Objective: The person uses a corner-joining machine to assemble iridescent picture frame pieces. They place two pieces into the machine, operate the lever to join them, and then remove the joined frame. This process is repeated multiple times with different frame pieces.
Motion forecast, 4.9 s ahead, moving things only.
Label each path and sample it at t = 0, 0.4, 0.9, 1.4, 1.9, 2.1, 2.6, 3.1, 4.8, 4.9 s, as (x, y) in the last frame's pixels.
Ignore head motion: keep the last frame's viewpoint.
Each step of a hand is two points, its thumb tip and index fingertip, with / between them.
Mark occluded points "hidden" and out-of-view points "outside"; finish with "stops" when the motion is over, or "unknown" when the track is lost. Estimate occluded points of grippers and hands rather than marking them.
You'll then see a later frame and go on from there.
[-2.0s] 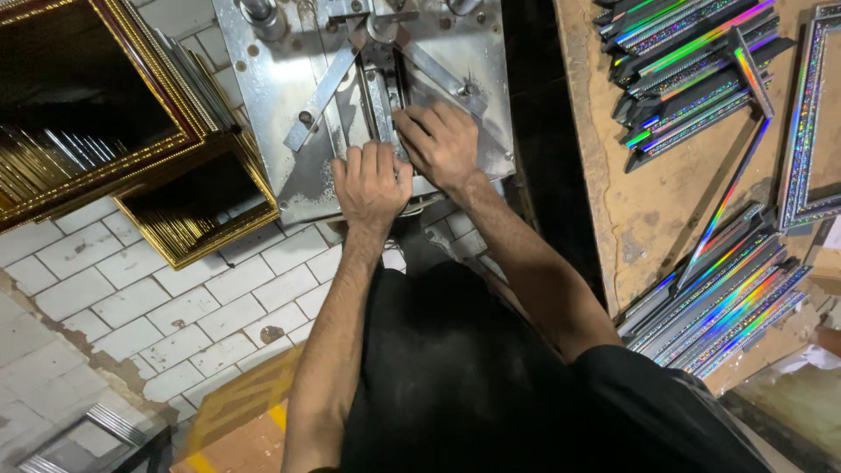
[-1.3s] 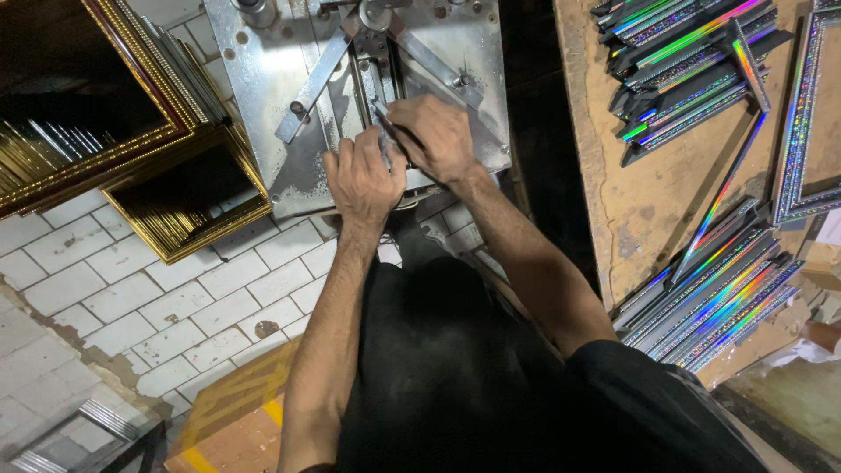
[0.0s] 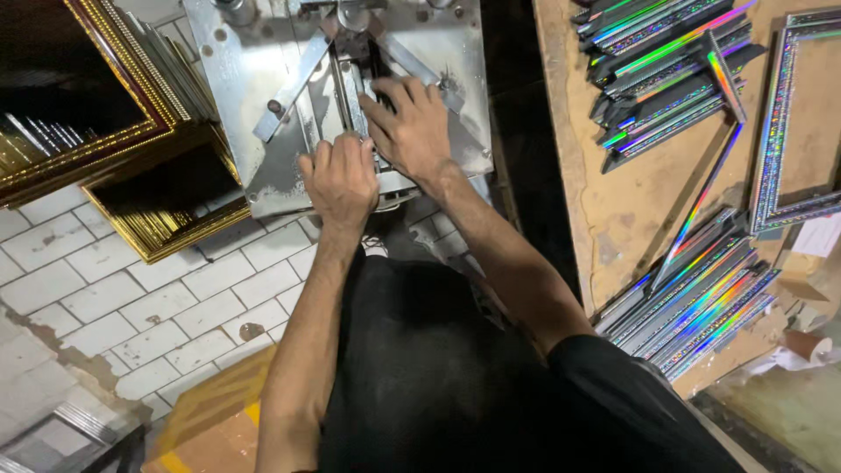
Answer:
short iridescent frame strip: hidden hidden hidden hidden hidden hidden (634, 90) (302, 132) hidden hidden
long iridescent frame strip: hidden hidden hidden hidden hidden hidden (766, 313) (501, 169) (449, 128) (447, 126)
left hand: (374, 134)/(361, 138) (372, 136)/(358, 133) (252, 223)/(254, 218) (471, 186)/(463, 170) (592, 118)/(632, 55) (597, 97)/(619, 40) (602, 88)/(597, 79) (299, 169)/(290, 144) unknown
right hand: (367, 115)/(360, 86) (361, 110)/(359, 68) (601, 205)/(641, 197) (665, 240)/(713, 239) (683, 326)/(709, 335) (666, 330)/(680, 341) (721, 345)/(729, 339) (499, 189)/(500, 163) (403, 98)/(407, 72) (402, 96)/(403, 67)

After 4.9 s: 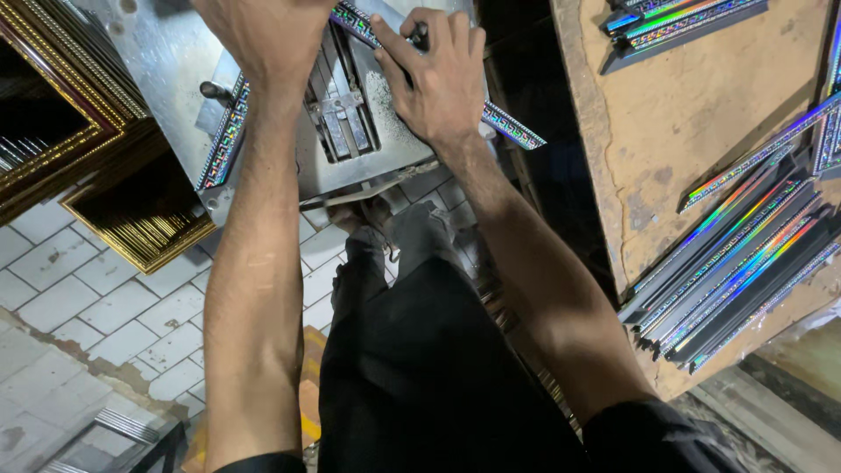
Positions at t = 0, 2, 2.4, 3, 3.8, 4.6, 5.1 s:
short iridescent frame strip: hidden (257, 44) (264, 42) (261, 46) (267, 56) stops
long iridescent frame strip: (431, 76) hidden (390, 33) (423, 56) (417, 62) (418, 72) (424, 72)

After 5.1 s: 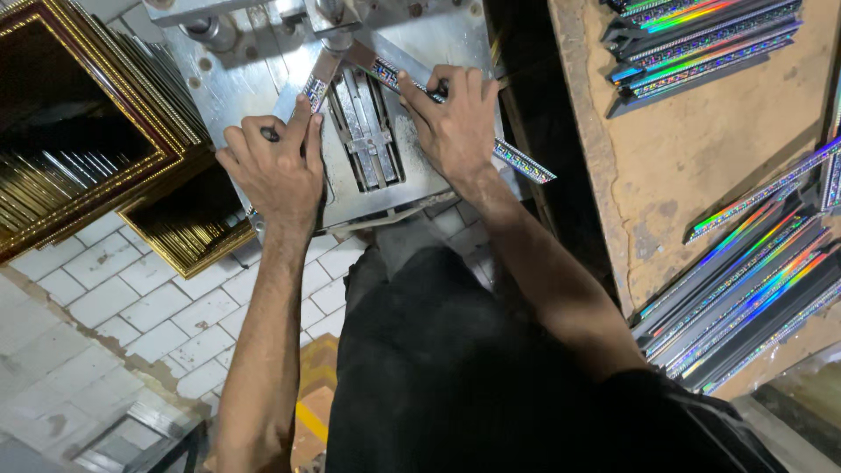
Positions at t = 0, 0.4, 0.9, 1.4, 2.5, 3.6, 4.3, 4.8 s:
short iridescent frame strip: (307, 105) (346, 199) (351, 334) (319, 374) (328, 304) (301, 289) (394, 195) (433, 91)
long iridescent frame strip: (449, 116) (446, 196) (401, 228) (270, 242) (301, 161) (300, 153) (403, 323) (461, 243)
L-shaped iridescent frame half: (775, 187) (775, 187) (709, 190) (662, 193) (446, 243) (440, 228) (219, 295) (296, 173)
left hand: (316, 115)/(301, 97) (359, 234)/(339, 207) (360, 252)/(344, 220) (270, 296)/(239, 287) (341, 119)/(327, 95) (359, 319)/(341, 310) (297, 143)/(294, 160) (344, 132)/(334, 108)
right hand: (402, 98)/(395, 70) (488, 230)/(500, 194) unknown

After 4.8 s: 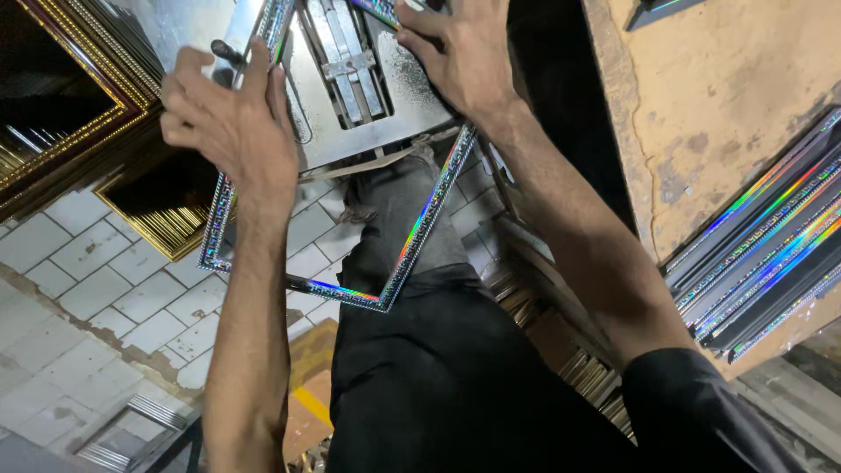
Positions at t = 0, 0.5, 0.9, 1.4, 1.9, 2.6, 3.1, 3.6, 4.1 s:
short iridescent frame strip: (388, 13) (390, 11) (374, 5) (383, 33) (814, 126) hidden hidden hidden hidden
long iridescent frame strip: (434, 200) (429, 194) (420, 203) (408, 217) outside hidden hidden hidden hidden
L-shaped iridescent frame half: (239, 125) (239, 119) (245, 111) (254, 107) (548, 105) hidden hidden hidden hidden
short iridescent frame strip: hidden hidden hidden hidden hidden outside (424, 20) (238, 110) (252, 20)
long iridescent frame strip: hidden hidden hidden hidden hidden hidden hidden (775, 235) (428, 54)
left hand: (281, 63)/(264, 30) (288, 45)/outside (291, 55)/(217, 21) (250, 148)/(186, 128) (354, 45)/(327, 14) outside (400, 94)/(378, 64) (236, 165)/(217, 136) (257, 41)/(243, 16)
right hand: (402, 42)/(400, 14) (392, 26)/(396, 7) (388, 31)/(386, 7) (400, 100)/(397, 57) (620, 183)/(636, 148) (772, 252)/(800, 247) unknown

